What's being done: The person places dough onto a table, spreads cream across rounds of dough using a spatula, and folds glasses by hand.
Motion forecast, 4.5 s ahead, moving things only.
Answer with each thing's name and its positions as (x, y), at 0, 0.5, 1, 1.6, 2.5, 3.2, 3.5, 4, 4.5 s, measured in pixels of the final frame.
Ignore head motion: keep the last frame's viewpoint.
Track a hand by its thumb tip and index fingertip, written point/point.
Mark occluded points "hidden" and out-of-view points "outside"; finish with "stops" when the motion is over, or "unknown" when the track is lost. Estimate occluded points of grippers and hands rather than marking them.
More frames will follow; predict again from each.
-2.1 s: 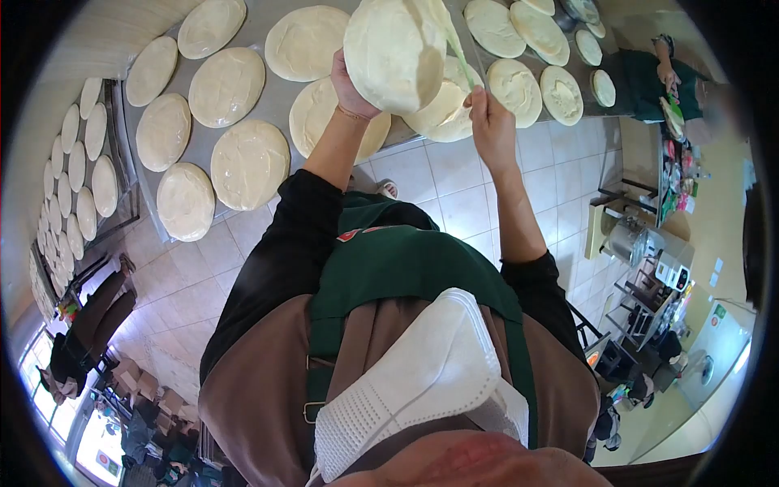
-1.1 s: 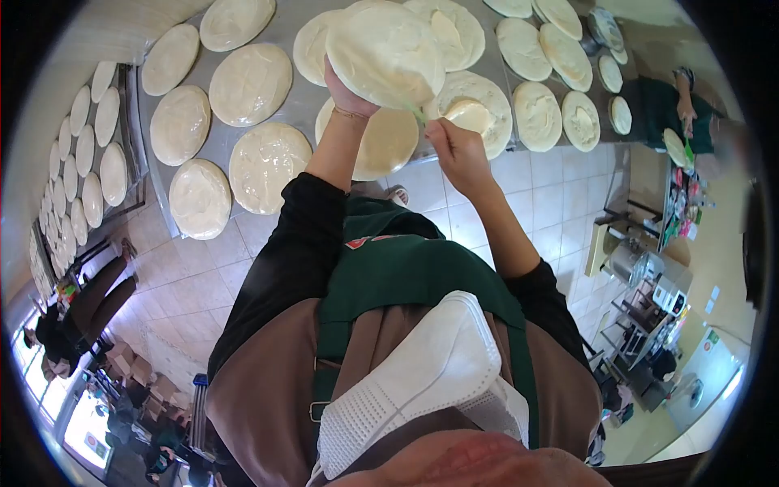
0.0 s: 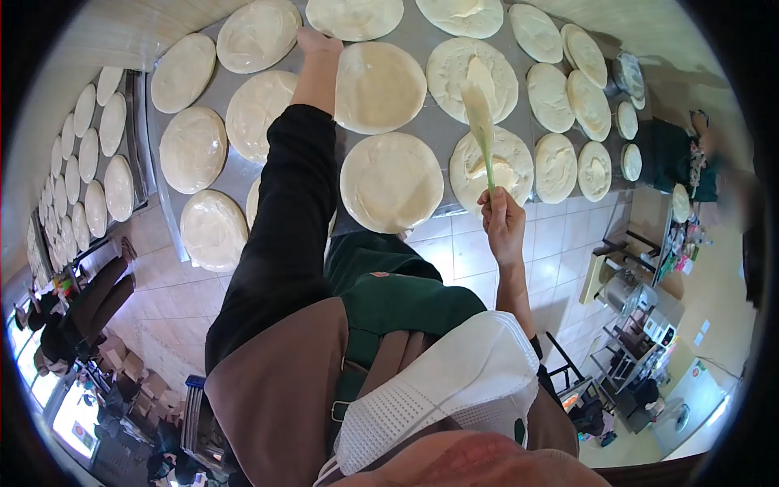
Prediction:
green-handled spatula: (482, 131) (498, 143) (549, 173) (613, 142) (575, 219) (585, 212) (584, 203) (590, 196) (606, 188)
cream-topped dough round: (460, 11) (460, 11) (498, 11) (656, 145) (644, 281) (643, 274) (646, 286) (644, 300) (643, 297)
left hand: (300, 21)/(318, 11) (382, 8)/(387, 11) outside (484, 29)/(520, 22) (548, 134)/(581, 139) (540, 132)/(575, 128) (547, 132)/(585, 130) (551, 141)/(587, 139) (547, 140)/(585, 136)
right hand: (499, 188)/(480, 204) (504, 193)/(482, 209) (551, 218)/(528, 230) (611, 196)/(595, 201) (590, 254)/(581, 255) (591, 247)/(581, 247) (588, 231)/(579, 234) (591, 230)/(581, 233) (602, 229)/(590, 232)

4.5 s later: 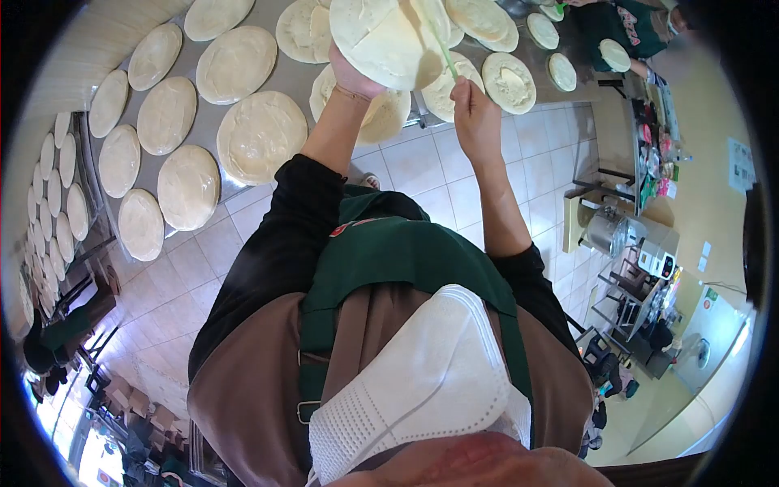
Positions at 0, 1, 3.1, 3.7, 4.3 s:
green-handled spatula: (436, 37) (414, 67) (402, 95) (432, 89) (437, 75)
cream-topped dough round: (389, 38) (390, 54) hidden hidden hidden
left hand: (336, 23)/outside (340, 34)/(382, 19) unknown
right hand: (455, 83)/(451, 98) (443, 106)/(451, 116) (450, 128)/(453, 135) (460, 133)/(460, 146) (458, 130)/(455, 139)

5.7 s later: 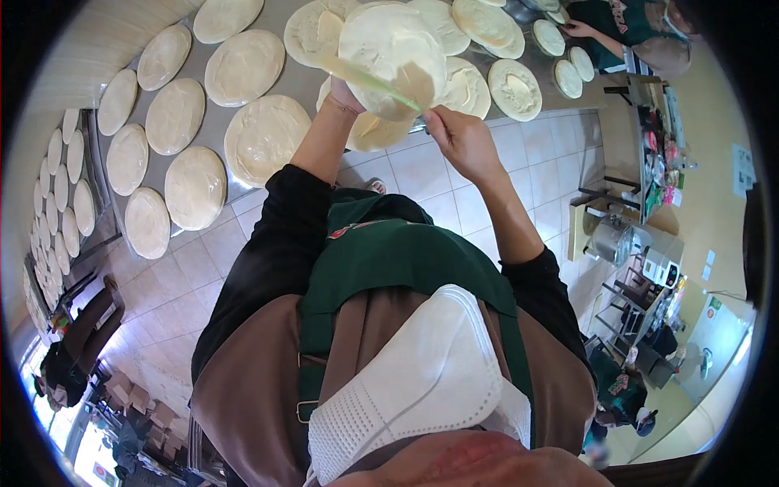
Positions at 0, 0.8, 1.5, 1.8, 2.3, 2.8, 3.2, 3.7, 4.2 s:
green-handled spatula: (375, 85) (415, 69) (412, 64) (416, 112) (418, 128) (424, 115) (428, 85) (467, 61) (409, 106)
cream-topped dough round: (392, 60) (393, 59) (399, 83) (390, 85) (394, 82) (393, 70) (406, 73) (382, 49) (386, 42)
left hand: (338, 41)/(383, 29) (350, 34)/(391, 23) (358, 46)/(395, 47) (362, 47)/(394, 50) (372, 41)/(403, 50) (345, 32)/(379, 33) (354, 27)/(387, 30) (318, 14)/(371, 1) (332, 12)/(384, 1)
right hand: (429, 113)/(436, 120) (435, 110)/(437, 123) (462, 99)/(471, 109) (468, 127)/(480, 129) (466, 134)/(476, 131) (468, 129)/(478, 130) (474, 106)/(484, 110) (498, 106)/(497, 118) (459, 134)/(465, 144)

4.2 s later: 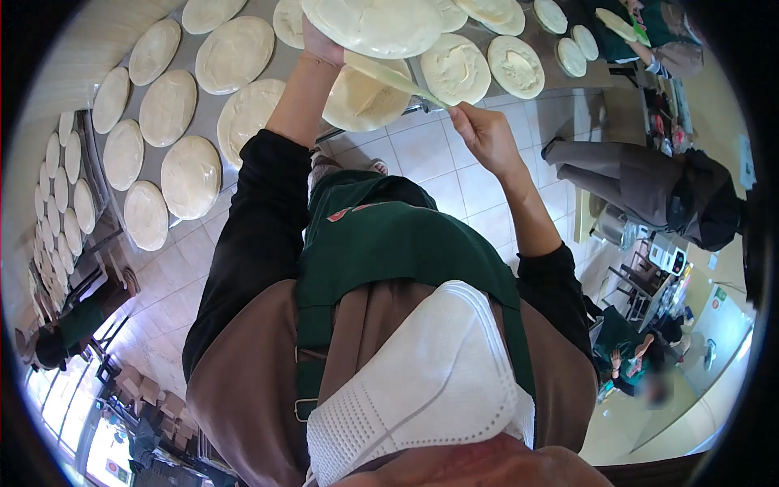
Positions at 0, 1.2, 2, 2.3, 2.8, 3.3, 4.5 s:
green-handled spatula: (399, 82) (430, 66) (443, 24) (398, 27) (417, 37) (390, 45) (391, 35)
cream-topped dough round: (372, 17) (344, 13) (361, 34) (374, 50) (380, 56) (380, 65) (357, 46)
left hand: outside (304, 12)/outside (326, 32)/(349, 11) (327, 38)/(358, 23) (339, 39)/(362, 27) (342, 32)/(374, 31) (312, 22)/(343, 12)
right hand: (453, 108)/(460, 119) (453, 116)/(443, 130) (466, 67)/(450, 90) (437, 65)/(435, 78) (445, 80)/(444, 91) (442, 87)/(445, 93) (434, 68)/(436, 80)

